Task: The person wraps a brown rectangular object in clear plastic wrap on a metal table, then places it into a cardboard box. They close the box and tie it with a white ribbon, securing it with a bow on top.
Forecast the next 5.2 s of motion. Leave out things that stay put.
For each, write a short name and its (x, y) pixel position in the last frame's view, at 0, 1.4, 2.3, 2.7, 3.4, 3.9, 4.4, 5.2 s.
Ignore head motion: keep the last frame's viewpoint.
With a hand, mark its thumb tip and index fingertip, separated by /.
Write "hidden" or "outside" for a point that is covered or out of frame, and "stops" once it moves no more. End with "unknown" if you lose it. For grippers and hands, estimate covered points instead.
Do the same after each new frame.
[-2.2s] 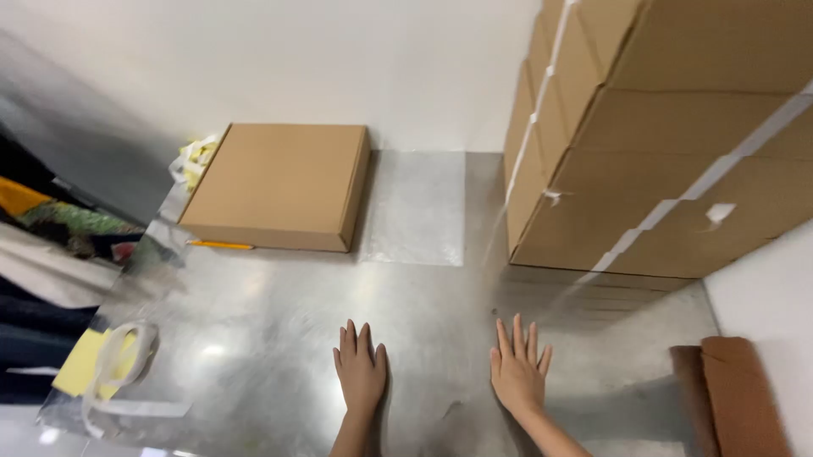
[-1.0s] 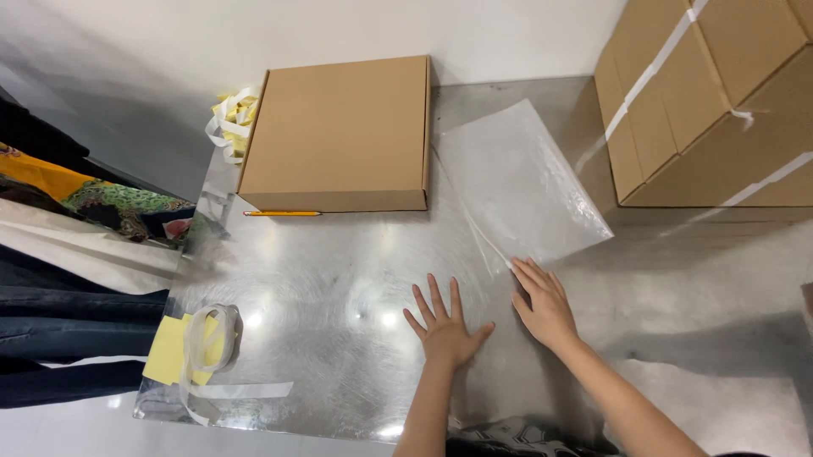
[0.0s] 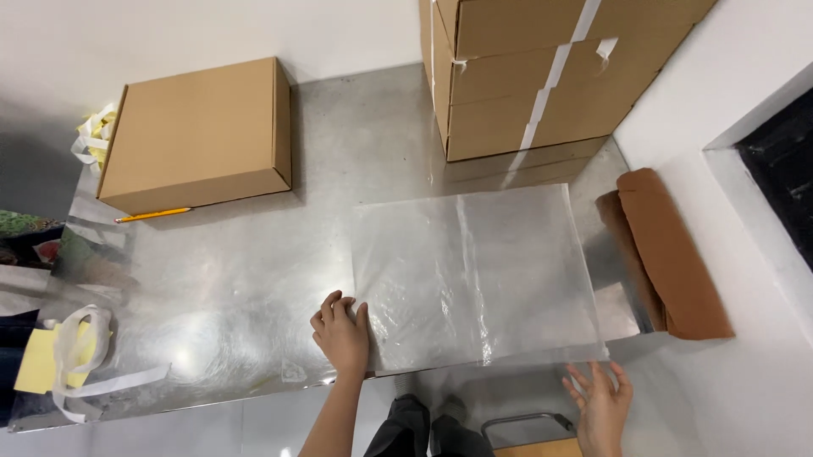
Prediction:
clear plastic bag: (473, 279) (356, 246) (349, 247) (358, 231) (368, 239) (366, 235) (357, 235) (339, 188)
left hand: (363, 308)/(353, 303) (301, 334)/(304, 344) (272, 330)/(269, 343) (275, 309)/(278, 314) (331, 333)/(333, 310) (323, 308)/(329, 287) (244, 285)/(241, 252) (303, 280)/(322, 255)
right hand: (598, 360)/(613, 364) (295, 345)/(291, 360) (383, 313)/(372, 328) (444, 300)/(438, 319) (471, 312)/(456, 328) (336, 306)/(343, 309) (326, 223)/(338, 178) (391, 285)/(393, 269)

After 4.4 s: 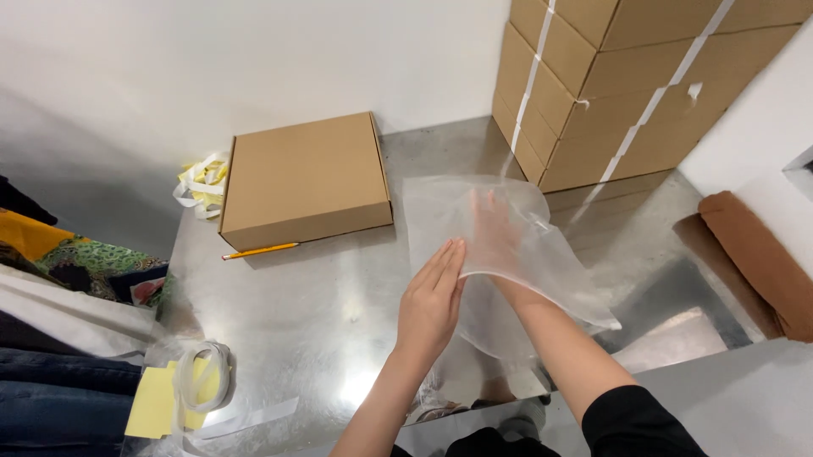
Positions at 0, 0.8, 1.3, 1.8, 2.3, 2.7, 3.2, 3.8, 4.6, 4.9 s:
clear plastic bag: (498, 248) (471, 207) (471, 212) (471, 212) (471, 212) (471, 212) (471, 235) (482, 250) (493, 277) (505, 293)
rolled brown cloth: (762, 264) (762, 264) (762, 264) (763, 263) (744, 280) (700, 316) (623, 365) (573, 379) (487, 264) (489, 276)
left hand: (464, 274)/(464, 243) (457, 290)/(480, 263) (469, 303)/(484, 281) (471, 297)/(462, 272) (467, 298)/(454, 274) (471, 303)/(461, 278) (450, 330)/(454, 313) (441, 304)/(460, 289) (426, 364)/(476, 330) (457, 403)/(470, 381)
right hand: (465, 239)/(474, 197) (538, 292)/(531, 279) (779, 286)/(803, 270) (729, 261)/(763, 266) (721, 286)/(752, 275) (675, 324)/(706, 303) (611, 363)/(619, 358) (564, 399)/(560, 343) (477, 280)/(493, 250) (486, 268)/(477, 266)

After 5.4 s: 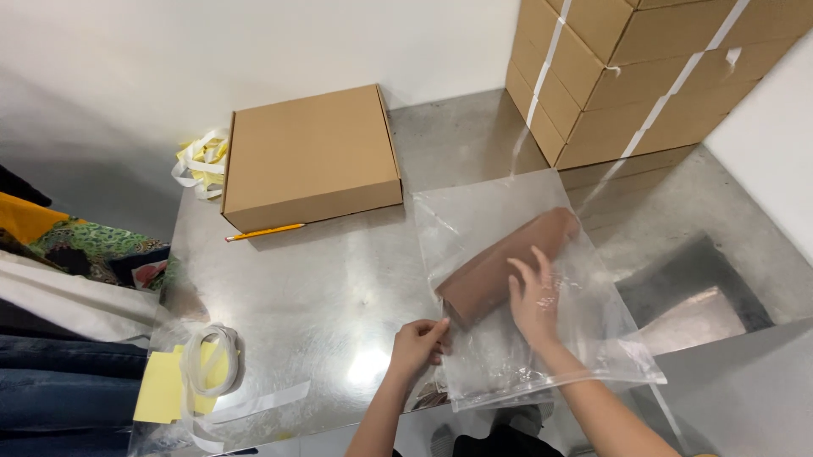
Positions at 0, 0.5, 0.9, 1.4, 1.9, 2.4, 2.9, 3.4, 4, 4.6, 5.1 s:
clear plastic bag: (523, 286) (522, 282) (523, 273) (524, 265) (523, 276) (507, 277) (511, 280) (494, 284) (495, 286) (491, 274) (491, 257)
rolled brown cloth: (507, 267) (504, 254) (494, 220) (484, 190) (477, 191) (477, 191) (477, 191) (481, 197) (478, 199) (481, 205) (473, 181)
left hand: (449, 319)/(450, 335) (448, 326)/(443, 329) (454, 311)/(448, 319) (451, 290)/(438, 298) (448, 289)/(437, 297) (446, 298)/(443, 301) (439, 313)/(417, 286) (404, 311)/(396, 287) (449, 243)/(438, 223) (455, 239)/(445, 214) (471, 214)/(454, 197)
right hand: (513, 277)/(510, 261) (483, 309)/(475, 276) (471, 265)/(462, 235) (463, 227)/(452, 204) (488, 242)/(494, 219) (576, 341)/(584, 313) (590, 383)/(571, 351) (561, 302)/(555, 310) (517, 219)/(520, 193) (515, 241)/(515, 222) (501, 213)/(505, 195)

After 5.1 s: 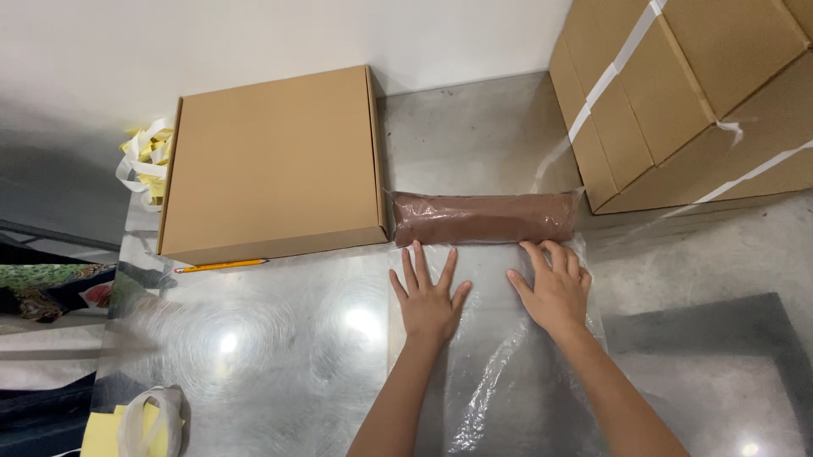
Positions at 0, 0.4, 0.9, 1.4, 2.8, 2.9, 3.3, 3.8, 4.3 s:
clear plastic bag: (493, 324) (493, 318) (490, 333) (488, 348) (482, 379) (480, 378) (486, 350) (469, 362) (471, 371)
left hand: (470, 283)/(453, 251) (463, 291)/(441, 260) (441, 381)/(420, 340) (450, 456)/(470, 427) (589, 427)/(580, 436) (586, 429)/(576, 438) outside outside/(437, 450) outside
right hand: (513, 274)/(522, 246) (516, 289)/(524, 259) (541, 378)/(555, 343) outside (598, 420)/(587, 423) (594, 417)/(584, 420) (612, 397)/(603, 394) (586, 411)/(573, 412) (614, 411)/(603, 413)

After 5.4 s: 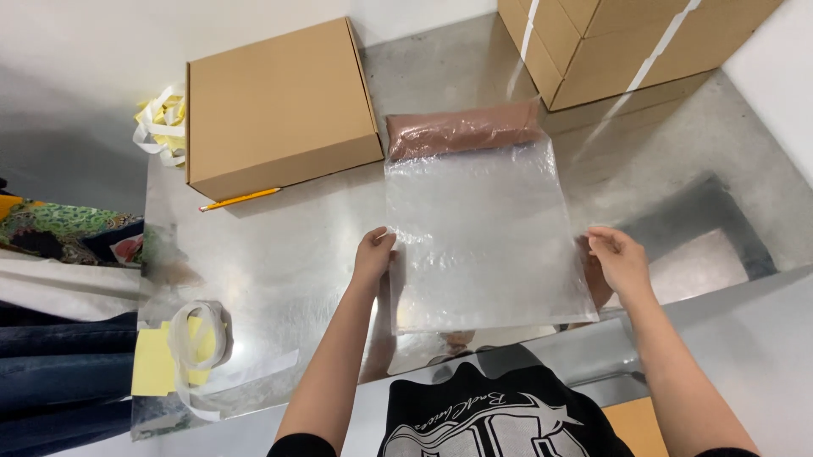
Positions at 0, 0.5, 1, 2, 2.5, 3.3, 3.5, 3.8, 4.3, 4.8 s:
clear plastic bag: (480, 216) (478, 229) (484, 185) (475, 191) (475, 211) (479, 229) (482, 234) (484, 236) (480, 241) (546, 216)
rolled brown cloth: (462, 131) (462, 131) (468, 132) (469, 144) (474, 168) (479, 186) (480, 191) (480, 190) (479, 192) (567, 176)
left hand: (394, 236)/(384, 233) (392, 219)/(392, 221) (387, 156)/(390, 165) (392, 214)/(392, 223) (383, 240)/(386, 244) (384, 253)/(386, 255) (382, 253)/(379, 259) (376, 248)/(378, 261) (369, 241)/(373, 243) (389, 246)/(391, 240)
right hand: (591, 241)/(587, 231) (553, 202)/(559, 204) (595, 145)/(591, 154) (582, 207)/(574, 214) (571, 248)/(569, 253) (569, 271)/(582, 251) (576, 259)/(590, 235) (505, 151)/(520, 133) (490, 194)/(506, 178) (598, 197)/(615, 176)

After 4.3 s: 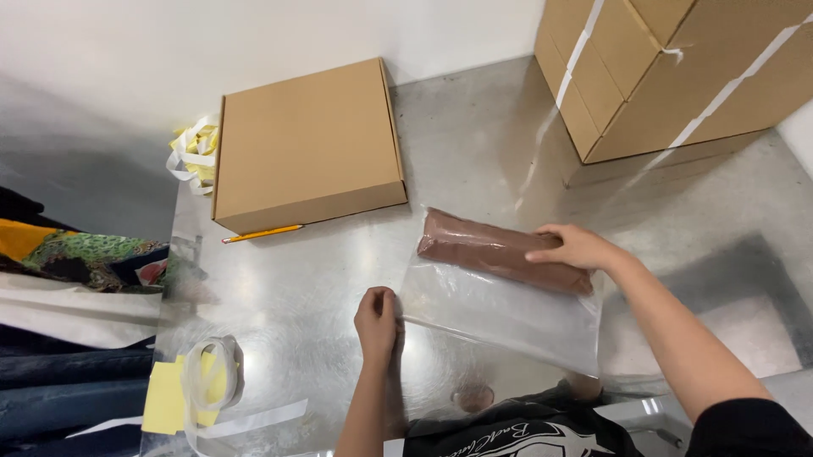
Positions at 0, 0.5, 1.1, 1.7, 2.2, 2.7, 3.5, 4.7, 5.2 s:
clear plastic bag: (502, 289) (580, 265) (659, 280) stops
rolled brown cloth: (506, 253) (600, 240) (682, 240) stops
flat cardboard box: (309, 145) (309, 145) (309, 145) (305, 145) (311, 141) (337, 142) (448, 231) (450, 267) (445, 275)
left hand: (387, 293)/(391, 294) (408, 302)/(409, 294) (344, 297)/(331, 281) (336, 300)/(289, 274) (333, 298)/(287, 273) (339, 300)/(291, 272) (318, 301)/(329, 296) (317, 331)/(337, 320) (321, 338)/(335, 327)
right hand: (518, 261)/(535, 238) (635, 268)/(654, 245) (616, 239)/(604, 218) (394, 163)/(411, 160) (401, 161)/(410, 161) (444, 170)/(447, 162) (578, 278)/(580, 262) (581, 326)/(579, 336) (637, 272)/(609, 294)

